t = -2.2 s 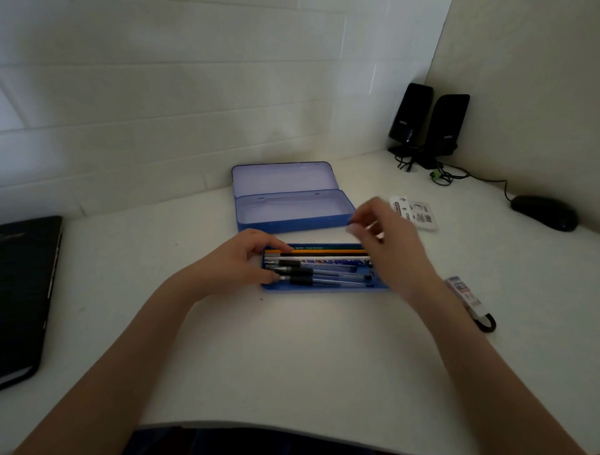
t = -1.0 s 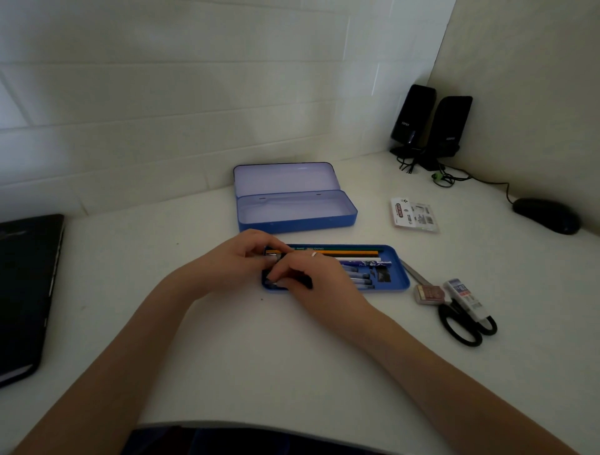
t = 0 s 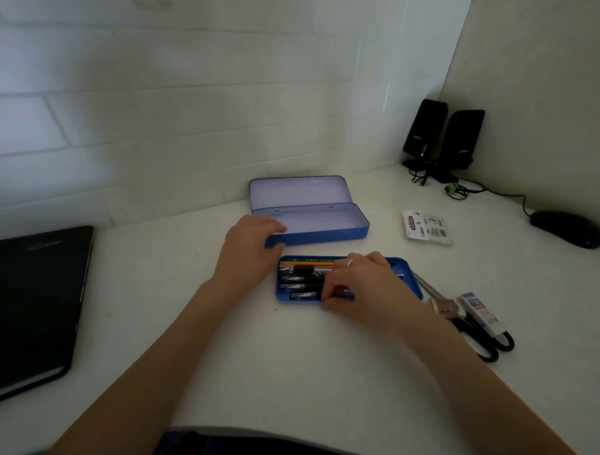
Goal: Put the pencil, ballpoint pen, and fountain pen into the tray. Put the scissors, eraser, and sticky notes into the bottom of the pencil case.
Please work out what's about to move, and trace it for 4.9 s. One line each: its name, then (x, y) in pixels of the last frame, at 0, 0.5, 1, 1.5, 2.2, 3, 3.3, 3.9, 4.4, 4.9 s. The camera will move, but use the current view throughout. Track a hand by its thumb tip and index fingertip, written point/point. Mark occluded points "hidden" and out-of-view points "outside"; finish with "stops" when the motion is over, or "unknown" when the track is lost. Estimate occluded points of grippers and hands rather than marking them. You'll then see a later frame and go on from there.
blue hinged pencil case: (307, 212) (288, 189) (286, 186) (325, 230) (328, 251) stops
blue pen tray: (349, 279) (338, 257) (327, 224) hidden hidden hidden hidden hidden hidden hidden
black-handled scissors: (464, 322) (464, 322) (464, 322) (464, 322) (464, 322) (463, 292) (440, 263) (350, 257) (329, 276) (329, 276)
left hand: (277, 243)/(281, 227) (270, 227)/(268, 230) (267, 219)/(269, 217) (288, 252)/(291, 246) (262, 221)/(264, 216) (269, 241)/(275, 225) (269, 241)/(277, 227) (277, 231)/(281, 223) (266, 236)/(281, 225) (265, 234)/(281, 224)
right hand: (320, 291)/(319, 293) (322, 269)/(318, 270) (331, 225)/(319, 223) (418, 218)/(403, 220) (434, 292)/(439, 277) (401, 260)/(411, 261) (414, 218)/(414, 228) (321, 252)/(295, 247) (330, 244)/(308, 239) (361, 253)/(357, 246)

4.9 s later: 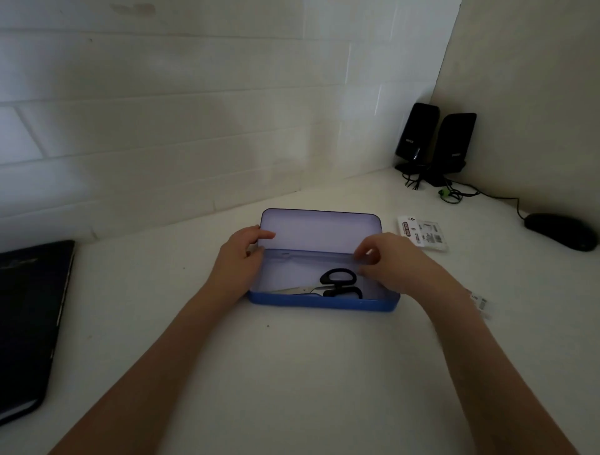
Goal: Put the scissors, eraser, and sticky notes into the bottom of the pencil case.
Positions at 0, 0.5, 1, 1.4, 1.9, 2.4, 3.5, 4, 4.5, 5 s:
white eraser with printed sleeve: (476, 302) (476, 302) (468, 304) (398, 279) (383, 292) stops
small brown eraser: (450, 327) (450, 327) (450, 327) (450, 327) (450, 327) (450, 327) (361, 270) (364, 271) (371, 270) (374, 272)
left hand: (256, 245)/(273, 234) (255, 255)/(277, 240) (255, 260)/(277, 244) (253, 262)/(277, 244) (255, 260)/(278, 246) stops
right hand: (356, 263)/(352, 256) (389, 263)/(381, 261) (453, 302)/(442, 286) (391, 252)/(384, 240) (367, 281)/(371, 273) (417, 326)/(425, 310) (363, 252)/(376, 254) (352, 262)/(371, 257) (362, 266)/(368, 257) (395, 227)/(413, 218)

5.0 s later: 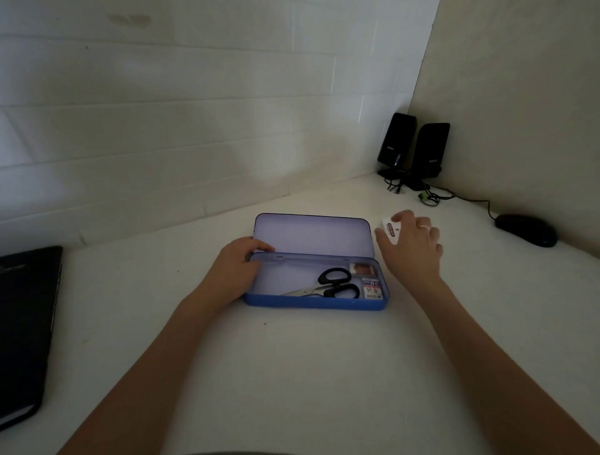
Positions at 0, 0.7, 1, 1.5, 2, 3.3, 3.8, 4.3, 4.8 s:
sticky notes pack: (401, 232) (406, 222) (390, 197) (282, 271) (279, 279) stops
left hand: (251, 260)/(272, 247) (287, 291)/(282, 246) (292, 292)/(279, 243) (252, 231)/(268, 238) (269, 248)/(269, 237) (280, 267)/(275, 241) (280, 267)/(275, 241) (274, 261)/(272, 236) (273, 262)/(272, 236)
right hand: (381, 227)/(397, 219) (391, 225)/(415, 213) (375, 203)/(397, 185) (279, 290)/(268, 255) (312, 245)/(293, 231) (336, 270)/(333, 277) (328, 261)/(345, 276) (357, 240)/(362, 233) (330, 276)/(329, 271)

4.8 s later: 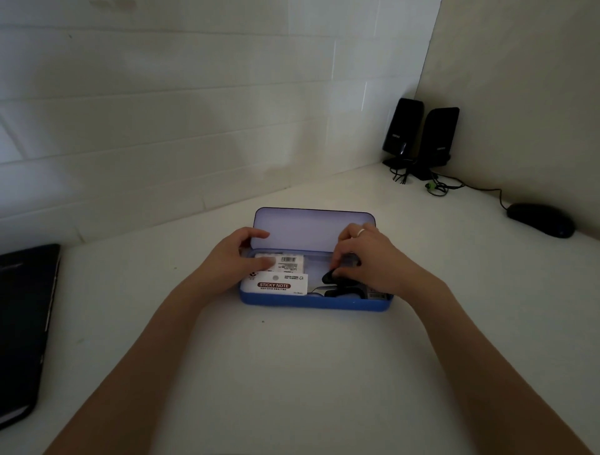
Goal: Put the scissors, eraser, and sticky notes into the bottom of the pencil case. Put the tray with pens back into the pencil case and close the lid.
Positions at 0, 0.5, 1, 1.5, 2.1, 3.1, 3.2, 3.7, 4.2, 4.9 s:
blue hinged pencil case: (316, 259) (316, 259) (318, 257) (355, 254) (388, 240) (311, 243) (311, 243) (310, 245) (323, 253) (323, 254)
blue pen tray: hidden hidden hidden (292, 226) (286, 215) (311, 251) (313, 253) (315, 259) (328, 269) (329, 269)
clear pen with black grip: hidden hidden hidden hidden hidden (303, 249) (303, 249) (303, 249) (303, 249) (313, 262)
left hand: (272, 257)/(271, 231) (274, 259)/(271, 232) (265, 251)/(268, 231) (261, 248)/(252, 217) (293, 232)/(268, 204) (294, 270)/(291, 226) (297, 273)/(297, 229) (297, 283)/(298, 234) (264, 245)/(278, 233) (271, 265)/(274, 259)
right hand: (331, 271)/(330, 266) (338, 271)/(341, 271) (348, 242)/(345, 240) (385, 247)/(381, 248) (422, 238)/(415, 237) (369, 219)/(357, 221) (357, 228)/(348, 230) (356, 233)/(346, 238) (369, 246)/(362, 243) (358, 259)/(363, 254)

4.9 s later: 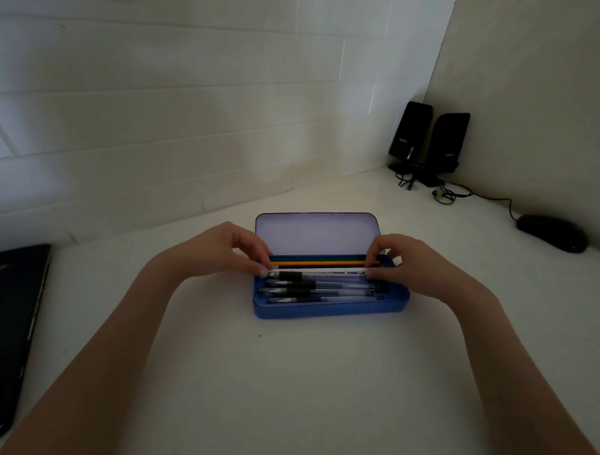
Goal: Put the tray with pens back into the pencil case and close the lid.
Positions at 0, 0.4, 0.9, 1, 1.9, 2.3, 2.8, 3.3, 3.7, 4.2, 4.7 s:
clear pen with black grip: (316, 277) (317, 278) (315, 278) (316, 278) (324, 278) (336, 280) (334, 279) (337, 277) (337, 278) (336, 285) (329, 279)
left hand: (270, 276)/(274, 269) (270, 279)/(268, 273) (271, 272)/(268, 272) (271, 275)/(267, 272) (290, 278)/(274, 271) (298, 282)/(297, 274) (295, 286)/(301, 283) (295, 287)/(299, 281) (301, 289)/(299, 280) (303, 284)/(296, 283) (288, 282)/(289, 280)
right hand: (362, 271)/(368, 265) (365, 271)/(370, 264) (348, 279)/(349, 275) (349, 279)/(351, 277) (356, 278)/(362, 278) (375, 280)/(379, 278) (369, 281)/(371, 278) (378, 282)/(380, 279) (378, 269)/(377, 278) (380, 274)/(382, 271) (370, 272)/(370, 271)

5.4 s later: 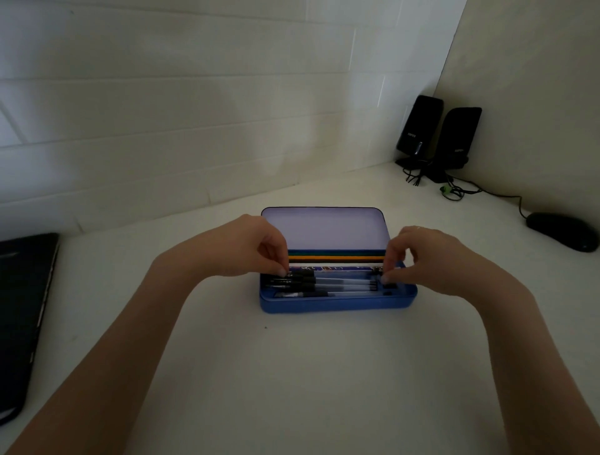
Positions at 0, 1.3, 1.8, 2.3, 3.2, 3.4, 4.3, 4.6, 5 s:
left hand: (286, 273)/(288, 271) (284, 282)/(288, 272) (281, 275)/(284, 271) (279, 280)/(285, 272) (278, 287)/(287, 274) (279, 285)/(287, 274) (269, 254)/(265, 257) stops
right hand: (377, 277)/(385, 273) (370, 281)/(384, 291) (367, 295)/(379, 294) (370, 281)/(387, 288) (367, 287)/(388, 292) (366, 287)/(386, 292) (388, 257)/(391, 255) (385, 270)/(391, 267) (376, 271)/(386, 269)

